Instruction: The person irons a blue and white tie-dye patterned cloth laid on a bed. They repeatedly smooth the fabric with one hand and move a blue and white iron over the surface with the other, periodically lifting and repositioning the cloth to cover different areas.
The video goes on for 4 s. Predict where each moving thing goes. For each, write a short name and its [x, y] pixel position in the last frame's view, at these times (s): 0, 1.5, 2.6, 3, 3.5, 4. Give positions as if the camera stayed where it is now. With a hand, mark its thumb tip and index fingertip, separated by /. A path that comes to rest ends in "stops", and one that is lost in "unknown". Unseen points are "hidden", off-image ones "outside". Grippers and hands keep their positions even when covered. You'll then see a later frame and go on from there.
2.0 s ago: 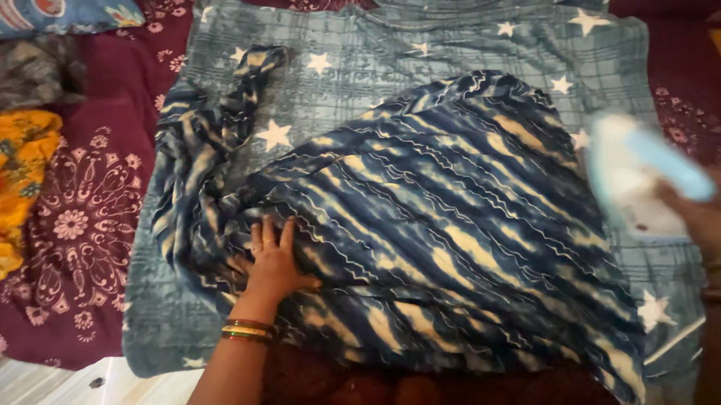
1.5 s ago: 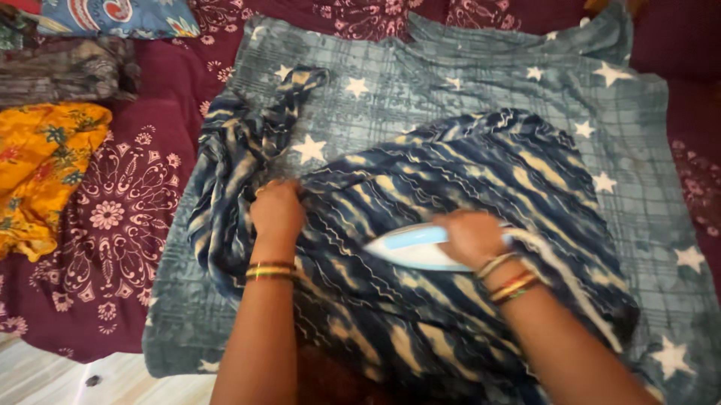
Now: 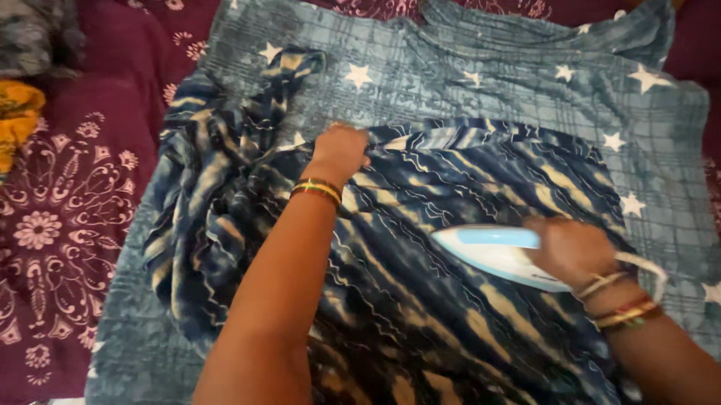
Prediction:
blue and white iron: [513, 256] [370, 159] [490, 244] [450, 150] [526, 278] [509, 234]
left hand: [366, 159]/[359, 143] [311, 210]/[303, 188] [427, 284]/[397, 236] [436, 291]/[398, 234] [442, 293]/[400, 236] [445, 289]/[400, 235]
right hand: [524, 248]/[524, 226] [387, 140]/[386, 139] [517, 233]/[514, 215] [468, 129]/[475, 126] [542, 270]/[545, 247] [530, 221]/[535, 207]

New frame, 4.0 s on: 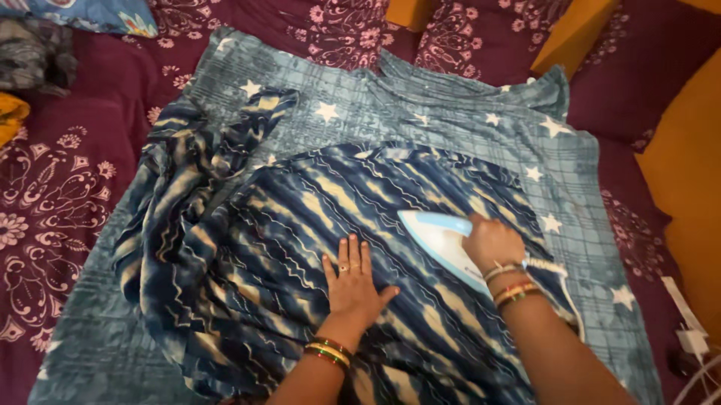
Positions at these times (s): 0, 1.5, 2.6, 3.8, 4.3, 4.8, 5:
blue and white iron: [453, 245] [405, 160] [477, 196] [525, 195] [542, 271] [519, 190] [516, 189]
left hand: [398, 290]/[360, 241] [403, 287]/[365, 236] [408, 293]/[376, 241] [408, 289]/[380, 238] [407, 291]/[379, 240] [413, 296]/[391, 242] [412, 298]/[390, 245]
right hand: [469, 233]/[473, 223] [399, 151]/[409, 131] [486, 181]/[503, 175] [528, 179]/[556, 181] [561, 256]/[567, 248] [533, 171]/[552, 172] [523, 174]/[546, 173]

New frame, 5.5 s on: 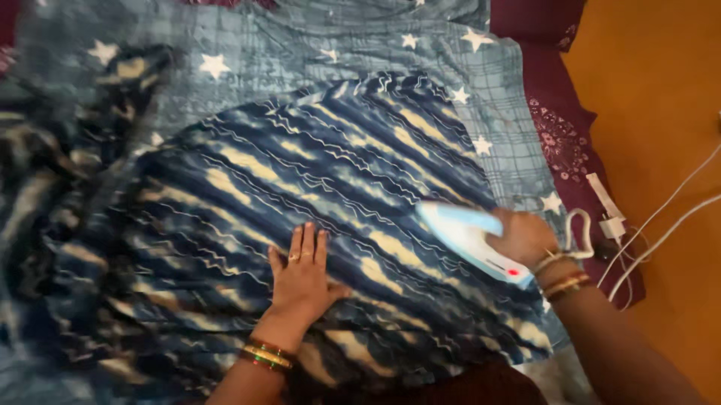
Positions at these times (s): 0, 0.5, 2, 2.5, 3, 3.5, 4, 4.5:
blue and white iron: [475, 239] [396, 239] [294, 131] [212, 166] [213, 189] [289, 228] [284, 141] [354, 139]
blue and white tie-dye cloth: [293, 225] [308, 228] [312, 226] [307, 229] [310, 236] [306, 235] [299, 227] [292, 231]
left hand: [349, 292]/[320, 229] [317, 304]/[300, 275] [238, 243]/[192, 218] [169, 233]/[132, 208] [133, 221]/[117, 208] [167, 215]/[151, 193] [210, 235]/[168, 203] [203, 151]/[196, 140]
right hand: [488, 236]/[489, 215] [411, 228]/[411, 214] [287, 115]/[299, 99] [224, 142]/[214, 136] [223, 167]/[214, 157] [302, 205]/[293, 200] [287, 118]/[284, 108] [363, 122]/[363, 110]

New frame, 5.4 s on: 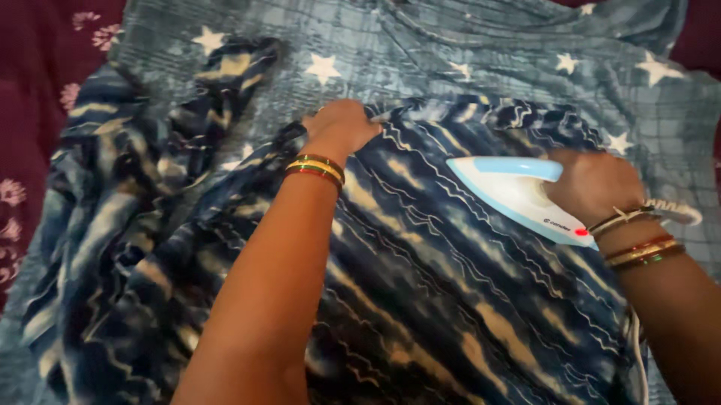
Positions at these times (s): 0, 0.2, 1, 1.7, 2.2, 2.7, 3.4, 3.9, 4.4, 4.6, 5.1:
blue and white iron: [524, 196] [519, 193] [466, 131] [407, 131] [352, 129] [322, 132] [295, 131] [266, 135] [322, 146] [304, 142] [310, 146]
blue and white tie-dye cloth: [355, 253] [351, 250] [353, 240] [341, 250] [330, 248] [334, 252] [330, 256] [330, 253] [342, 270] [343, 270] [352, 270]
left hand: [378, 130]/[356, 119] [384, 122]/[372, 111] [352, 119]/[337, 108] [281, 126]/[270, 115] [237, 107]/[236, 96] [222, 132]/[202, 108] [177, 165]/[167, 161] [196, 168]/[178, 175] [203, 165]/[186, 170] [203, 165]/[188, 170] [203, 161]/[193, 168]
right hand: [545, 181]/[545, 161] [541, 181]/[545, 159] [484, 117]/[484, 93] [420, 116]/[417, 91] [366, 108]/[360, 92] [340, 109]/[334, 93] [319, 106]/[308, 91] [281, 111]/[275, 98] [333, 122]/[328, 104] [317, 119]/[312, 103] [322, 120]/[311, 103]

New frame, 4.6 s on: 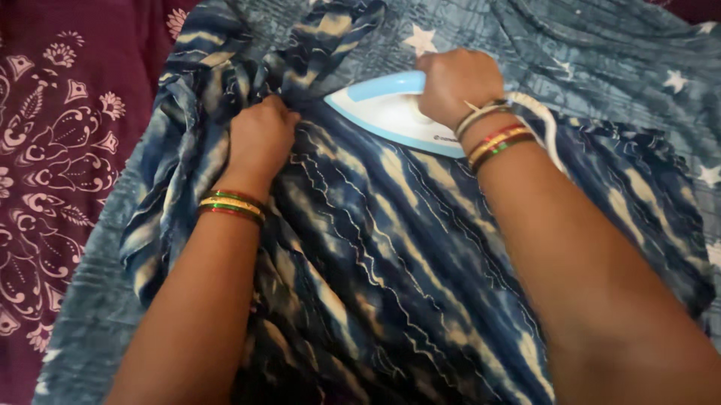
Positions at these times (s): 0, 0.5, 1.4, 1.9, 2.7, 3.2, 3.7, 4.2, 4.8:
blue and white iron: [402, 114] [408, 119] [488, 282] [545, 385] [578, 191] [538, 382] [494, 370] [418, 269] outside
blue and white tie-dye cloth: [400, 247] [408, 250] [426, 253] [421, 272] [421, 272] [421, 272] [421, 267] [422, 283] [439, 287]
left hand: [296, 115]/[280, 117] [297, 112]/[284, 116] [324, 135]/[322, 120] [463, 342]/[451, 291] [469, 325]/[446, 255] [452, 290]/[440, 247] [330, 192]/[345, 177] [303, 187]/[330, 166] [423, 292]/[415, 267]
right hand: [425, 92]/[422, 76] [430, 94]/[422, 76] [512, 271]/[515, 253] [573, 387]/[579, 369] [592, 169]/[627, 175] [570, 393]/[569, 366] [529, 376]/[524, 353] [451, 258]/[436, 239] outside

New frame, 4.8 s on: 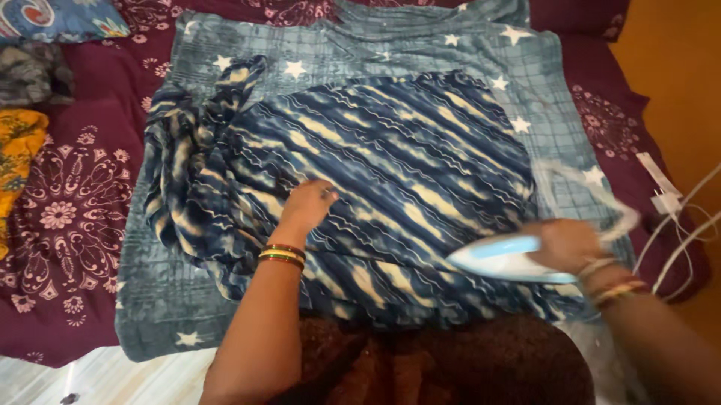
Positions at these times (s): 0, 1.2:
blue and white iron: [513, 259] [580, 187]
left hand: [336, 193]/[329, 184] [383, 221]/[365, 184]
right hand: [531, 253]/[521, 234] [568, 199]/[591, 183]

